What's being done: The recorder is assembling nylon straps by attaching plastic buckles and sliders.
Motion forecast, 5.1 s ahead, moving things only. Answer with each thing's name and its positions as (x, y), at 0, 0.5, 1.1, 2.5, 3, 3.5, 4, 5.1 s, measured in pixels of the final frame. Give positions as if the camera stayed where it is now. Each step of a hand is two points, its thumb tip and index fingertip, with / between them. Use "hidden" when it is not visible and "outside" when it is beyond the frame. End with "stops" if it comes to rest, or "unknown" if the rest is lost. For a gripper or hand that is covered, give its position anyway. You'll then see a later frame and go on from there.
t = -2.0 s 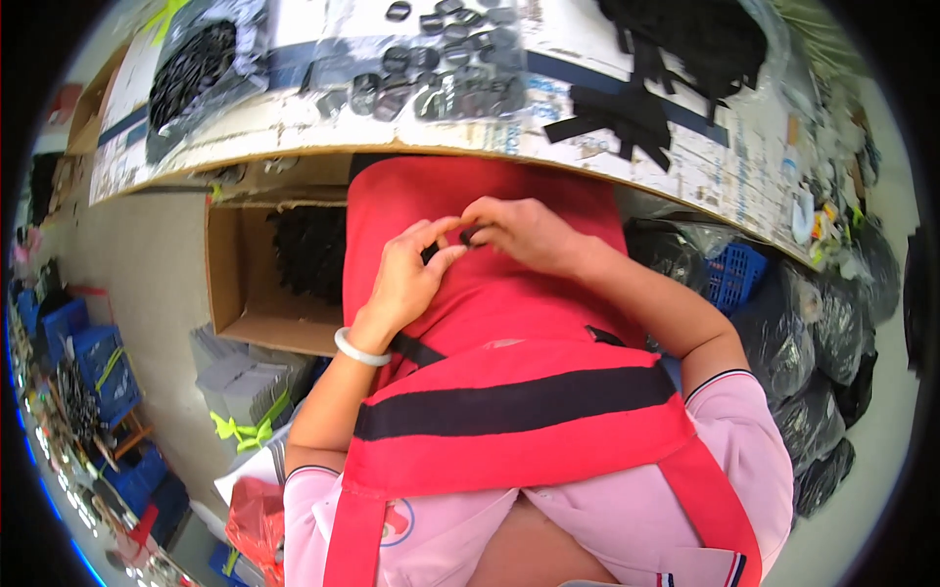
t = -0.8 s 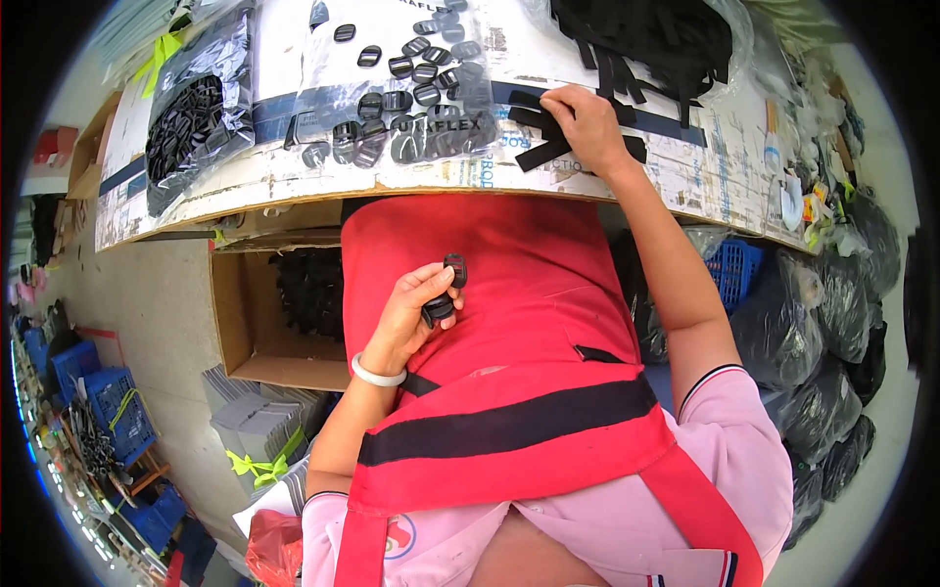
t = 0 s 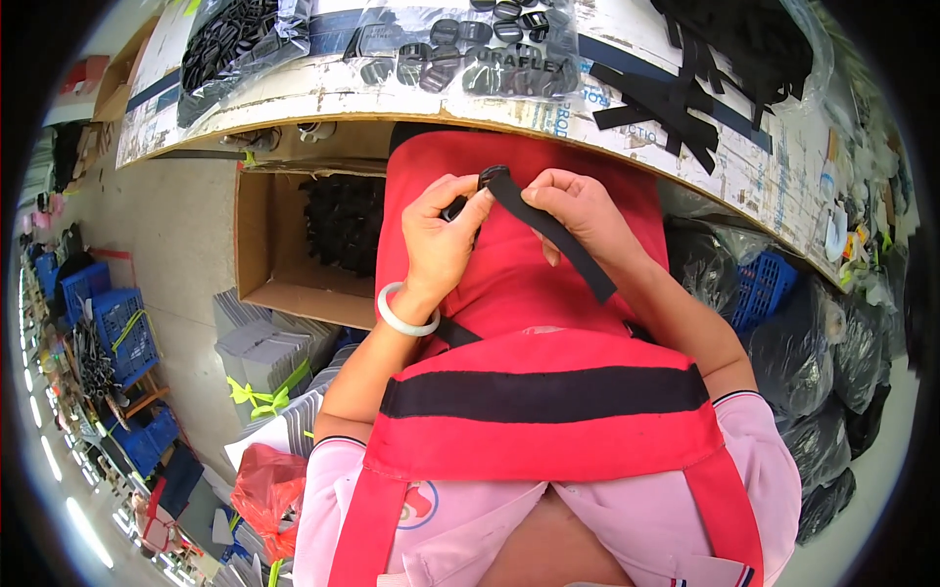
black nylon strap: (555, 232) (539, 227) (519, 200) (487, 249) (489, 261) hidden hidden hidden
black plastic buckle: (493, 179) (493, 172) (502, 187) (492, 223) (494, 278) hidden hidden hidden
black plastic buckle: hidden hidden hidden hidden hidden hidden (482, 212) (506, 200)
handful of black plastic buckles: (454, 208) (458, 210) (479, 240) hidden hidden (369, 293) (458, 258) (479, 239)
left hand: (492, 197)/(489, 185) (489, 193)/(487, 176) (491, 190)/(501, 187) (479, 228)/(484, 213) (477, 285)/(486, 271) (359, 236)/(387, 231) (444, 199)/(490, 221) (489, 195)/(502, 216)
right hand: (529, 193)/(528, 206) (525, 178)/(515, 183) (524, 201)/(519, 190) (510, 221)/(499, 230) (503, 232)/(504, 232) (465, 270)/(455, 250) (500, 213)/(491, 212) (612, 75)/(605, 66)

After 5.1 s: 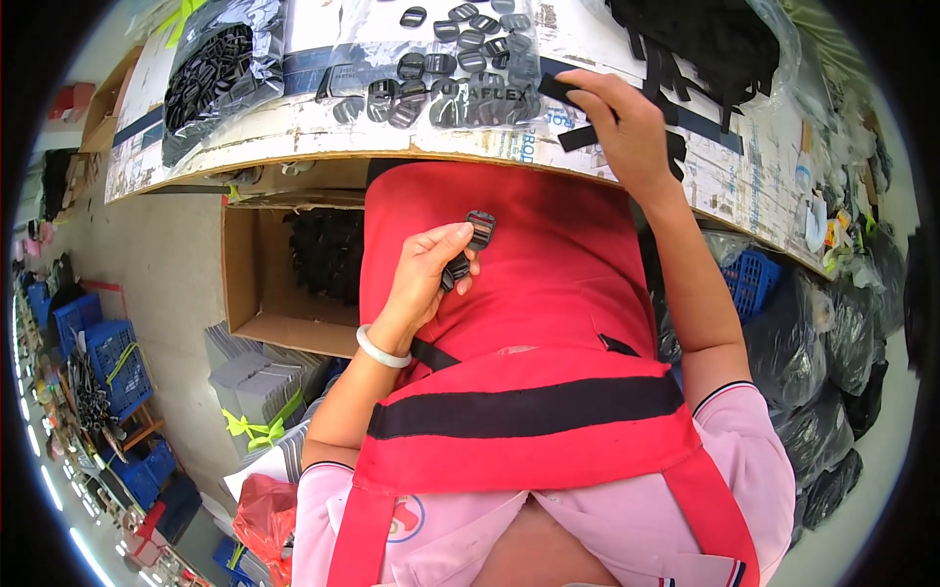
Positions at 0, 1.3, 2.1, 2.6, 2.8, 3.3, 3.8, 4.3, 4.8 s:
black nylon strap: (576, 97) (560, 227) (527, 265) (483, 232) (487, 237) (478, 247) (478, 255) (466, 261) (432, 273)
black plastic buckle: (479, 229) (480, 217) (479, 222) (468, 211) (469, 215) (471, 228) (481, 265) (472, 295) (414, 289)
left hand: (463, 226)/(476, 245) (474, 228)/(485, 232) (469, 241)/(471, 223) (460, 216)/(468, 212) (462, 220)/(466, 213) (464, 240)/(469, 224) (469, 270)/(477, 260) (456, 301)/(463, 291) (370, 268)/(383, 258)
right hand: (576, 98)/(569, 89) (536, 171)/(532, 173) (493, 212)/(478, 214) (496, 232)/(494, 230) (494, 233)/(500, 237) (483, 236)/(486, 220) (492, 239)/(490, 245) (474, 236)/(478, 228) (452, 263)/(441, 256)

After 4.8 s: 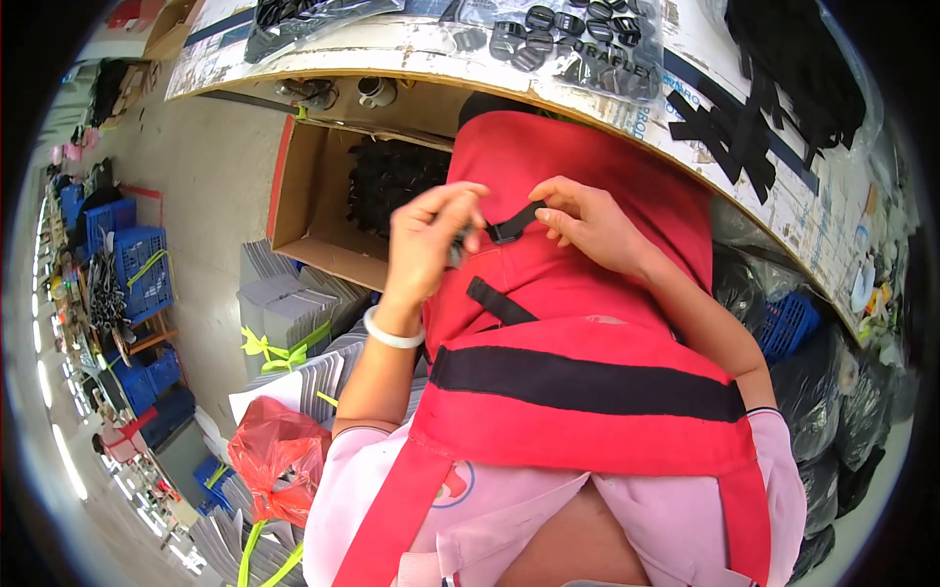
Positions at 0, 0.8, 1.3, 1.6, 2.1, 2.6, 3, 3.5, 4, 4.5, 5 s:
black nylon strap: hidden hidden hidden (707, 133) (622, 244) (617, 237) (610, 238) (590, 196) (587, 201) (586, 210) (539, 218)
black plastic buckle: hidden (532, 197) (551, 185) (575, 189) (579, 173) (585, 180) (573, 184) (580, 184) (582, 184) (587, 231) (534, 247)
handful of black plastic buckles: hidden (498, 231) (529, 220) (544, 221) (538, 197) (541, 210) (543, 220) (553, 221) (547, 205) hidden hidden
left hand: (466, 196)/(479, 190) (525, 192)/(534, 184) (542, 188)/(558, 201) (558, 184)/(568, 197) (574, 191)/(581, 187) (570, 194)/(574, 176) (559, 176)/(573, 193) (571, 184)/(578, 185) (574, 190)/(578, 176) (569, 233)/(582, 222) (507, 244)/(521, 229)
right hand: (542, 216)/(531, 207) (534, 205)/(544, 217) (670, 136)/(676, 131) (686, 114)/(696, 107) (602, 189)/(599, 201) (606, 172)/(593, 177) (590, 191)/(581, 175) (604, 206)/(601, 191) (597, 191)/(602, 193) (604, 189)/(596, 191) (560, 199)/(556, 186)

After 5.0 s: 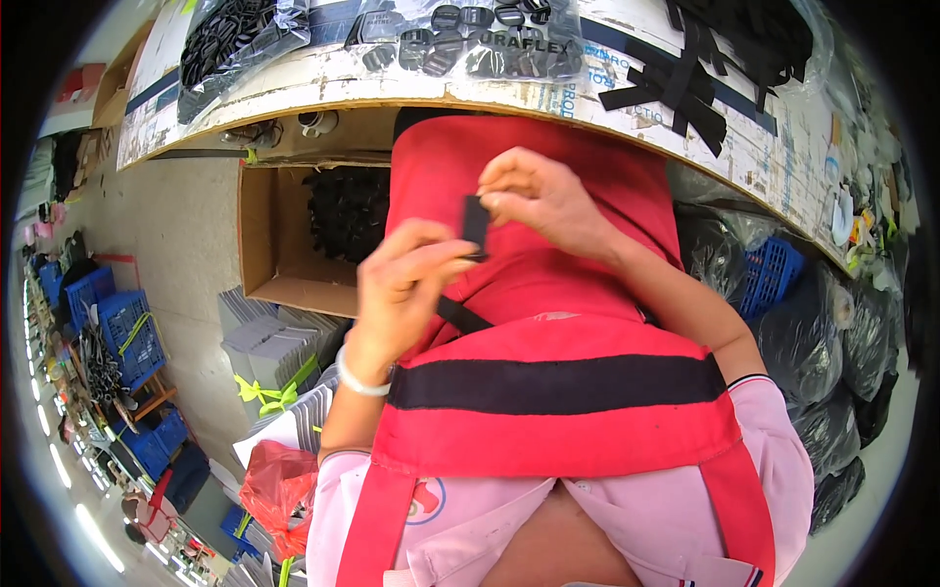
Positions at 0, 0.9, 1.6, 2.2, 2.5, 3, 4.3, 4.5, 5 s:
black nylon strap: hidden hidden (733, 36) (557, 205) (556, 203) (544, 199) (514, 210) (453, 232) hidden
black plastic buckle: hidden (493, 211) (527, 177) (517, 158) (520, 156) (521, 175) (518, 222) (442, 263) hidden
handful of black plastic buckles: hidden hidden hidden (476, 190) (482, 199) (491, 216) hidden hidden (397, 220)
left hand: (447, 258)/(456, 241) (504, 221)/(507, 225) (523, 182)/(526, 200) (511, 177)/(513, 161) (512, 175)/(513, 160) (506, 173)/(519, 176) (498, 231)/(510, 220) (418, 259)/(427, 246) (396, 219)/(397, 195)
right hand: (493, 200)/(488, 187) (520, 205)/(516, 201) (721, 31)/(723, 19) (542, 174)/(546, 197) (540, 159)/(532, 168) (536, 173)/(532, 165) (526, 183)/(532, 178) (501, 209)/(500, 199) (648, 59)/(655, 49)

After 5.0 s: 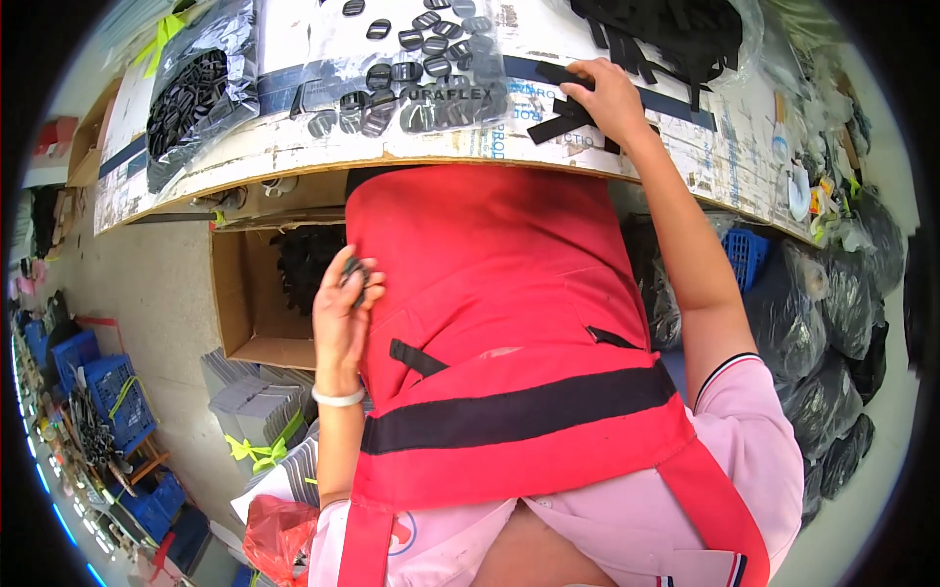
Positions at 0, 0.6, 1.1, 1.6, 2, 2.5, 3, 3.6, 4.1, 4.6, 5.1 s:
black nylon strap: (585, 82) (465, 225) (484, 228) (489, 274) (487, 277) (482, 262) (483, 259) (457, 239) (454, 247) (447, 260) hidden
black plastic buckle: hidden (438, 241) (415, 228) (431, 239) (433, 241) (435, 230) (442, 231) (442, 224) (441, 230) (450, 266) hidden
left hand: (353, 276)/(352, 252) (434, 245)/(431, 237) (420, 224)/(416, 217) (437, 248)/(435, 233) (434, 256)/(433, 236) (435, 246)/(430, 236) (444, 248)/(441, 239) (426, 226)/(443, 227) (438, 243)/(437, 228) (439, 276)/(443, 264) (326, 316)/(330, 305)
right hand: (573, 83)/(579, 71) (454, 214)/(446, 204) (454, 204)/(448, 203) (452, 243)/(456, 252) (452, 242)/(458, 249) (447, 223)/(446, 210) (447, 216)/(444, 199) (458, 229)/(452, 225) (453, 227)/(460, 236) (456, 236)/(457, 236) (458, 243)/(457, 230)

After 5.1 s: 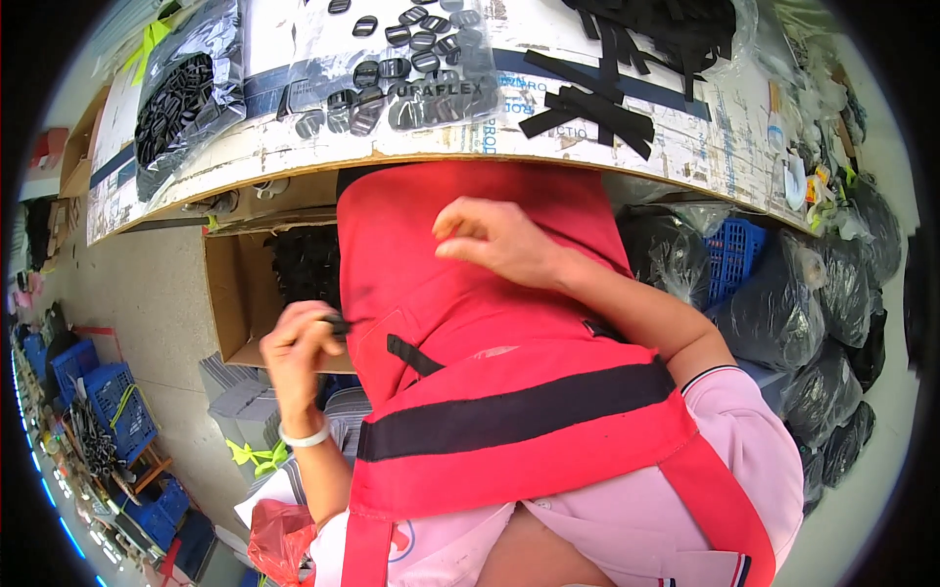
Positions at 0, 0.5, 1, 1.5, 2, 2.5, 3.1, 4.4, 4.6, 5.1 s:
black nylon strap: (573, 75) (566, 65) (447, 195) (459, 253) (462, 265) (454, 261) (471, 278) (430, 255) (424, 252) (422, 266)
black plastic buckle: (335, 324) (361, 261) (419, 231) (379, 233) (401, 235) (402, 237) (405, 224) (416, 230) (419, 233) (432, 273)
left hand: (320, 320)/(323, 309) (372, 267)/(373, 237) (413, 237)/(413, 236) (397, 235)/(394, 231) (410, 244)/(418, 240) (413, 245)/(423, 247) (403, 237)/(415, 224) (409, 240)/(409, 226) (415, 249)/(411, 231) (424, 285)/(424, 271)
right hand: (451, 241)/(449, 228) (552, 65)/(558, 52) (450, 180)/(443, 171) (426, 227)/(431, 231) (420, 239)/(426, 250) (421, 234)/(418, 236) (427, 236)/(428, 252) (438, 246)/(447, 251) (430, 238)/(438, 244) (433, 240)/(433, 243)

